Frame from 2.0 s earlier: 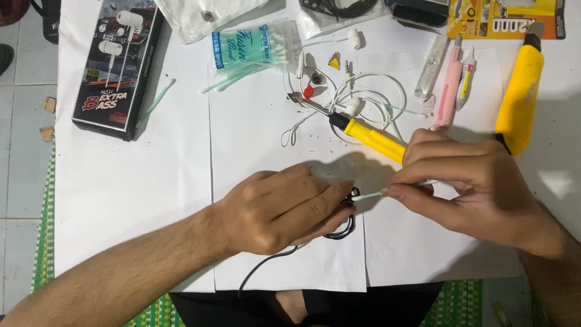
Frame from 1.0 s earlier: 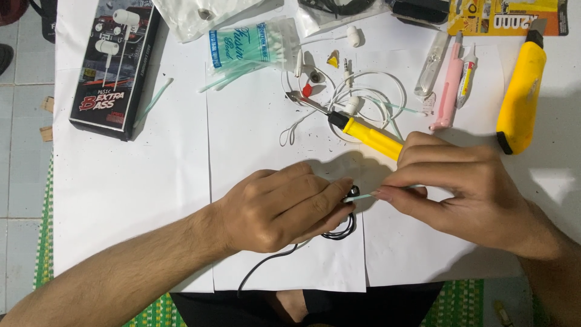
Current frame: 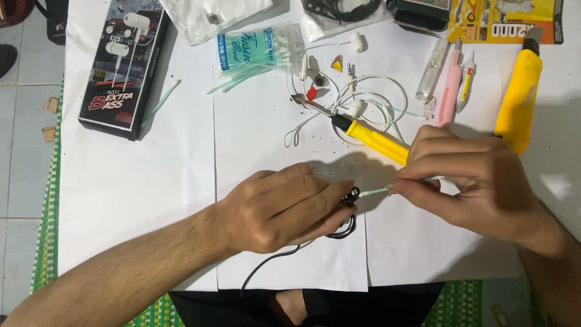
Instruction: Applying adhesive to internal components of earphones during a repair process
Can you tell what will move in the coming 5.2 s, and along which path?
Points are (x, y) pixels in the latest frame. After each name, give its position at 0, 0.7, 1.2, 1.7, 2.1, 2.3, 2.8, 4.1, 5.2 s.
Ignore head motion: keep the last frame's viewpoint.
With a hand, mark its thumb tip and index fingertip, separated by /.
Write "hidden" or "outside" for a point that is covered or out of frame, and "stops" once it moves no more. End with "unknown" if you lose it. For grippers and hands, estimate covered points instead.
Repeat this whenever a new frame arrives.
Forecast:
mint green cotton swab: (399, 186) (393, 191) (397, 186) (391, 190) (387, 192) (385, 193) (394, 188) (395, 187) (391, 195)
right hand: (395, 193)/(397, 187) (389, 196)/(394, 195) (390, 191)/(399, 193) (384, 194)/(395, 195) (381, 196)/(395, 196) (377, 196)/(390, 196) (387, 193)/(401, 194) (386, 191)/(402, 194) (380, 199)/(402, 204)

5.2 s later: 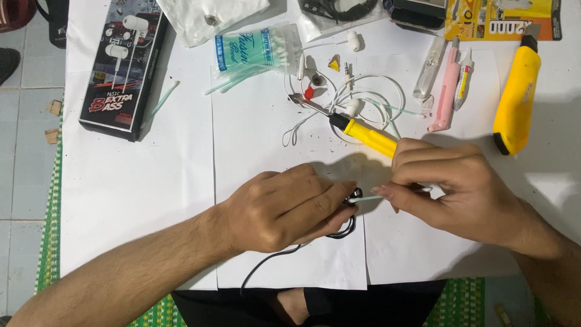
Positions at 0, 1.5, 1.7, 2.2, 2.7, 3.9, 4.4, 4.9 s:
black wired earphones: (345, 221) (344, 220) (344, 219) (344, 219) (344, 220) (337, 216) (339, 214) (339, 206)
mint green cotton swab: (390, 194) (401, 190) (404, 188) (400, 191) (397, 194) (406, 187) (386, 206) (386, 206)
left hand: (348, 205)/(347, 189) (346, 203)/(347, 186) (346, 203)/(346, 185) (346, 203)/(346, 185) (347, 202)/(348, 185) (342, 193)/(342, 175) (348, 201)/(346, 176) (356, 223)/(365, 205)
right hand: (380, 198)/(401, 203) (392, 193)/(411, 199) (393, 189)/(413, 197) (390, 192)/(408, 200) (385, 197)/(414, 207) (392, 184)/(412, 193) (381, 192)/(378, 167) (377, 212)/(374, 193)

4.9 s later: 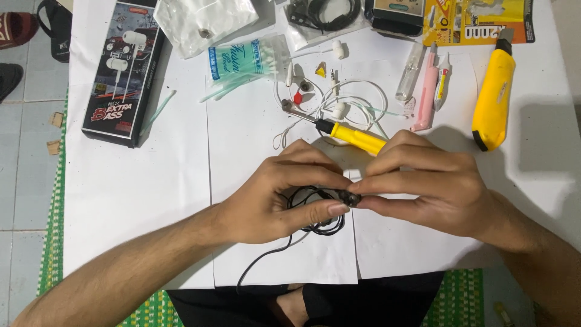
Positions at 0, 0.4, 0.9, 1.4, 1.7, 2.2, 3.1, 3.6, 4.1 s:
black wired earphones: (325, 202) (324, 204) (323, 203) (323, 212) (321, 209) stops
small white and yellow glue tube: (441, 83) (441, 83) (441, 83) (441, 83) (441, 83) (444, 71) (456, 58) (387, 176) (404, 161)
left hand: (340, 216)/(349, 199) (340, 229)/(346, 200) (333, 216)/(344, 190) (335, 208)/(348, 181) (332, 197)/(340, 170) (333, 197)/(339, 172) (330, 193)/(336, 170) (328, 206)/(334, 178) (331, 208)/(332, 181)
right hand: (362, 208)/(358, 189) (363, 211)/(351, 197) (371, 207)/(363, 183) (457, 78)/(467, 68) (496, 49)/(504, 51) (433, 79)/(460, 86) (460, 76)/(469, 76) (401, 187)/(388, 171) (412, 170)/(403, 150)

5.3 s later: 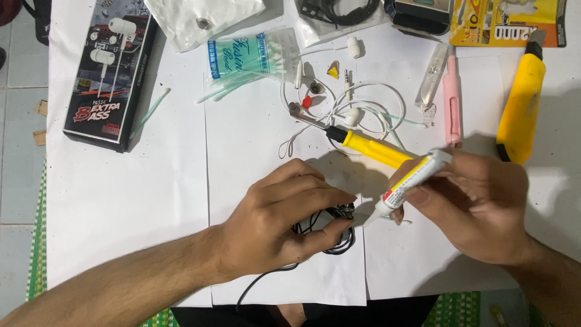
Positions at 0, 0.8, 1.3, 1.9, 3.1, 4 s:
small white and yellow glue tube: (410, 183) (407, 184) (407, 185) (409, 182) (438, 134) (496, 76)
left hand: (342, 229)/(348, 203) (343, 232)/(346, 204) (344, 231)/(347, 204) (345, 230)/(348, 203) (341, 225)/(346, 193) (338, 221)/(346, 189)
right hand: (410, 200)/(420, 171) (400, 203)/(405, 173) (400, 204)/(401, 172) (400, 199)/(398, 172) (443, 139)/(431, 127) (476, 96)/(508, 76)

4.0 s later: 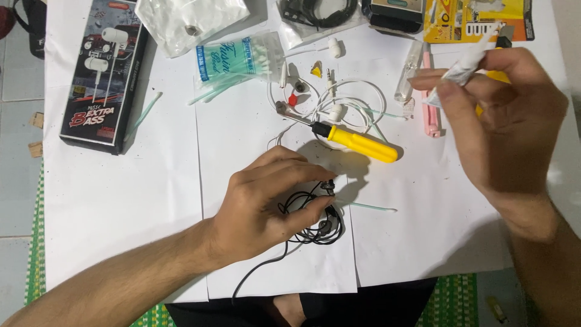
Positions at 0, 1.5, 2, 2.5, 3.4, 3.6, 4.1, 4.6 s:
mint green cotton swab: (370, 207) (353, 208) (359, 217) (368, 183) (391, 170) (389, 176) (381, 179) (378, 181)
small white and yellow glue tube: (463, 69) (436, 99) stops
right hand: (449, 89)/(474, 69) (362, 215)/(363, 202) (368, 221)/(370, 212) (382, 200)/(375, 189) (390, 192)/(386, 172) (385, 193)/(388, 174) (377, 194)/(375, 174) (376, 193)/(371, 177)

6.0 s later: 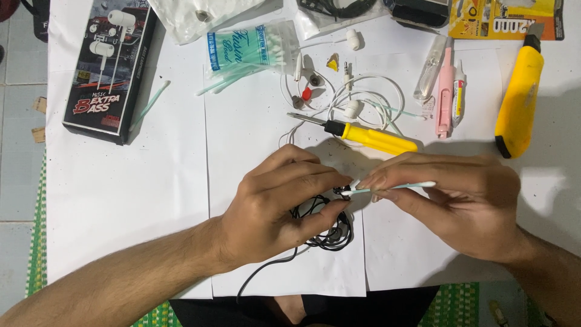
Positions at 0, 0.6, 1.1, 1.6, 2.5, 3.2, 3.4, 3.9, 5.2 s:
mint green cotton swab: (389, 188) (391, 186) (398, 183) (402, 184) (403, 184) (403, 186) (405, 187) (405, 188) (392, 196)
right hand: (387, 199)/(381, 181) (389, 195)/(383, 180) (394, 194)/(391, 176) (396, 197)/(395, 177) (397, 197)/(395, 178) (396, 196)/(393, 177) (397, 198)/(399, 179) (397, 199)/(397, 180) (386, 211)/(384, 190)

